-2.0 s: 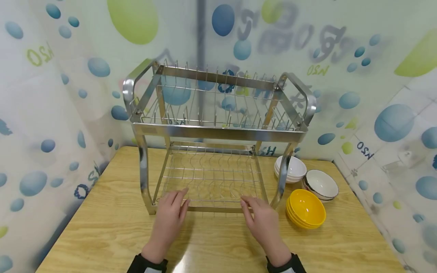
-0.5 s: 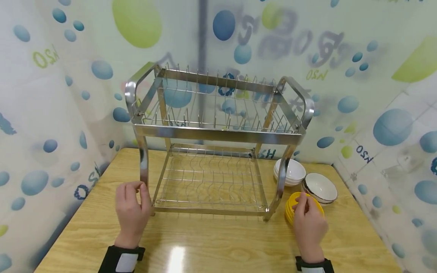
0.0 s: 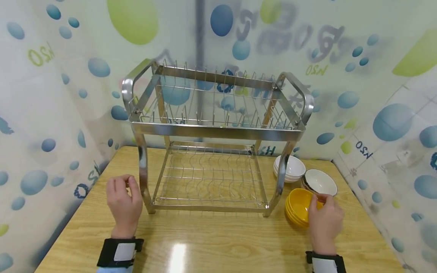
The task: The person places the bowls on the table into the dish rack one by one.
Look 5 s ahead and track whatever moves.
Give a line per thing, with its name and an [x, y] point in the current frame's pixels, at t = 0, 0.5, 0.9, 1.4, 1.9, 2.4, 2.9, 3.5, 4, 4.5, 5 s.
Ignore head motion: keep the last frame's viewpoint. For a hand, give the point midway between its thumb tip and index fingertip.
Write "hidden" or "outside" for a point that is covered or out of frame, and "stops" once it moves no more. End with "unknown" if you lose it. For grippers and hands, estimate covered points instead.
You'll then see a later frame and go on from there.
yellow plastic bowl: [304, 206] [305, 206] [306, 206] [307, 206] [309, 207] [312, 204] [318, 201] [314, 200] [299, 202] [277, 205] [252, 205]
left hand: [127, 179] [125, 178] [126, 179] [125, 178] [123, 178] [133, 180] [163, 179] [183, 174] [188, 175] [197, 176] [205, 177]
right hand: [315, 197] [317, 210] [316, 209] [320, 206] [324, 202] [327, 197] [334, 197] [333, 194] [314, 192] [288, 193] [262, 192]

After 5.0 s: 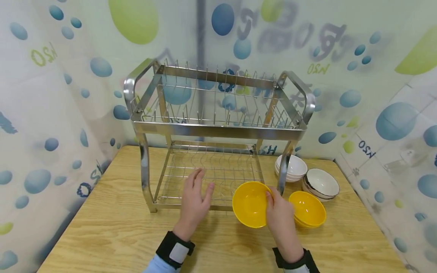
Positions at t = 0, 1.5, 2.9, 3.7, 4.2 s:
yellow plastic bowl: [253, 205] [227, 201] [225, 201] [219, 191] [216, 190]
left hand: [206, 176] [212, 181] [213, 187] [205, 183] [202, 182]
right hand: [263, 192] [235, 186] [232, 188] [248, 184] [262, 189]

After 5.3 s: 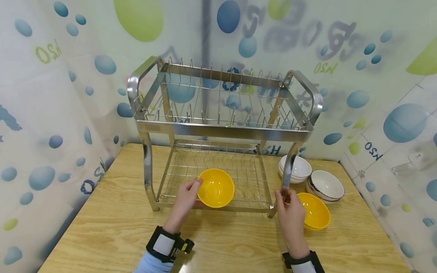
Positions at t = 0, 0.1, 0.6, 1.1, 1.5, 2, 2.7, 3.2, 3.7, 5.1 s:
yellow plastic bowl: [216, 188] [215, 188] [211, 182] [204, 167] [196, 157] [193, 149] [192, 149] [192, 149] [193, 153] [192, 153]
left hand: [201, 181] [201, 180] [197, 174] [190, 159] [186, 148] [190, 140] [189, 139] [189, 143] stops

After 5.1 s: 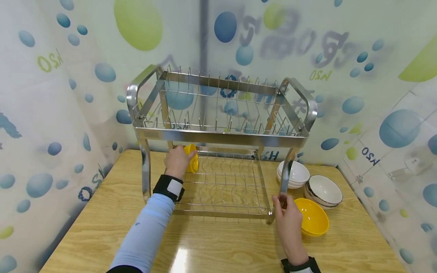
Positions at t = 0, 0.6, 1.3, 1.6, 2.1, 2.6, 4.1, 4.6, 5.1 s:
left hand: [185, 151] [192, 148] [193, 167] [190, 173] [187, 177] [180, 177] [171, 175] [172, 175] [176, 174]
right hand: [273, 197] [278, 194] [291, 194] [294, 196] [302, 199] [312, 206] [323, 217] [327, 215] [330, 211]

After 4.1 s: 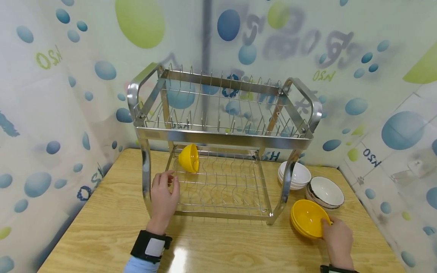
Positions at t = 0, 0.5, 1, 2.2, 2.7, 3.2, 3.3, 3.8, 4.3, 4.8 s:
yellow plastic bowl: [311, 218] [313, 218] [314, 217] [321, 212] [309, 213] [290, 208] [286, 208] [273, 204] [259, 205] [246, 205]
left hand: [172, 175] [173, 175] [177, 175] [192, 174] [200, 174] [200, 174] [200, 174] [204, 174] [208, 175] [211, 176]
right hand: [324, 219] [329, 217] [332, 213] [339, 208] [323, 204] [307, 197] [303, 197] [287, 194] [271, 194] [256, 194]

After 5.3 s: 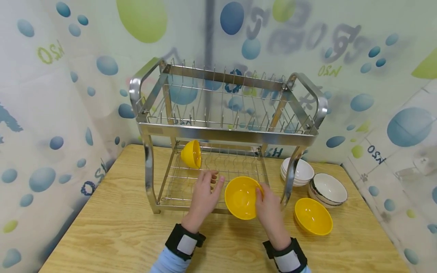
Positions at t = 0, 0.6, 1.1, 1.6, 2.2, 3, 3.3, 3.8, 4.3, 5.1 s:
yellow plastic bowl: [243, 198] [237, 197] [236, 196] [235, 197] [234, 197] [227, 192] [224, 190] [219, 186] [217, 184] [210, 181]
left hand: [218, 175] [220, 177] [221, 179] [222, 180] [221, 181] [214, 177] [211, 176] [205, 175] [203, 173] [196, 171]
right hand: [253, 187] [247, 185] [245, 185] [244, 185] [243, 186] [255, 187] [265, 189] [278, 198] [283, 197] [274, 201]

